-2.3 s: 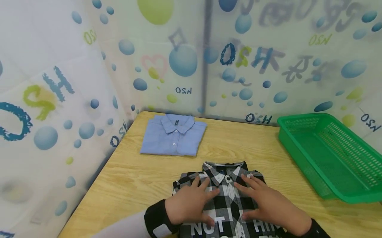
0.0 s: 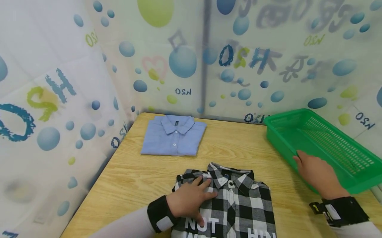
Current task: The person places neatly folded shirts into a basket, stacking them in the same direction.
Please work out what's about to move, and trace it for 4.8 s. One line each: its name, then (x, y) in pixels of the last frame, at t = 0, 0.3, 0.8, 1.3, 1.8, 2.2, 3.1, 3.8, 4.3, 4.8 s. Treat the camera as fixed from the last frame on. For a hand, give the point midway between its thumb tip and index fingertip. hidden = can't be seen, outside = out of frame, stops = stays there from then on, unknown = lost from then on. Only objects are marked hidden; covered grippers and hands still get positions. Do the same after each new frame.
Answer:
black and white plaid shirt: (224, 209) (224, 209) (224, 209) (224, 209) (224, 209) (224, 209) (225, 208) (229, 205) (244, 167) (243, 124)
green plastic basket: (321, 150) (303, 147) (275, 141) (251, 137) (238, 133) stops
right hand: (295, 157) (281, 160) (266, 163) (255, 160) (241, 154) (239, 154) (264, 203) (261, 205) (286, 160) (270, 115)

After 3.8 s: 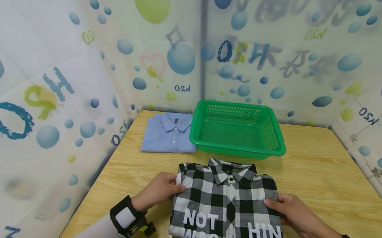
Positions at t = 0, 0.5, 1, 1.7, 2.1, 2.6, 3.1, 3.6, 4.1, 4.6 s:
black and white plaid shirt: (226, 202) (240, 164) (241, 121) (237, 129) (235, 132) stops
left hand: (177, 190) (183, 146) (198, 108) (202, 117) (222, 109) (224, 137) (226, 130) (189, 104) (173, 131) (172, 134)
right hand: (259, 202) (283, 157) (269, 112) (261, 126) (246, 114) (237, 131) (239, 127) (271, 121) (271, 126) (271, 127)

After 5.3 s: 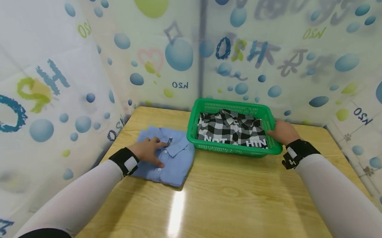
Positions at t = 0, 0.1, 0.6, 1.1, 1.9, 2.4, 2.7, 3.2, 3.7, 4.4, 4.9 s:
light blue folded shirt: (163, 157) (165, 162) (180, 183) (207, 192) (228, 194) (227, 194) (228, 194) (227, 193) (228, 195) (240, 125) (235, 123)
left hand: (164, 156) (164, 161) (177, 182) (202, 192) (226, 193) (199, 163) (190, 167) (197, 181) (197, 180) (209, 110) (206, 113)
right hand: (268, 135) (268, 135) (268, 135) (268, 135) (267, 136) (288, 143) (270, 181) (251, 189) (250, 189) (260, 115) (256, 115)

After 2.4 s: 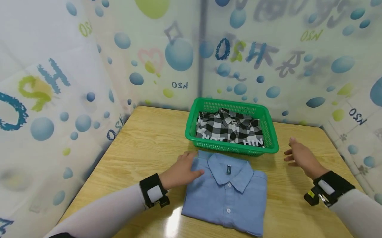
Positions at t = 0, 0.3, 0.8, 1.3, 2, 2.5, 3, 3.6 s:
light blue folded shirt: (227, 192) (227, 192) (227, 192) (227, 193) (240, 124) (234, 123) (230, 127) (230, 128)
left hand: (199, 162) (190, 166) (197, 180) (197, 179) (209, 109) (206, 113) unknown
right hand: (286, 142) (268, 180) (250, 188) (249, 187) (260, 115) (254, 115) (253, 117) (229, 126)

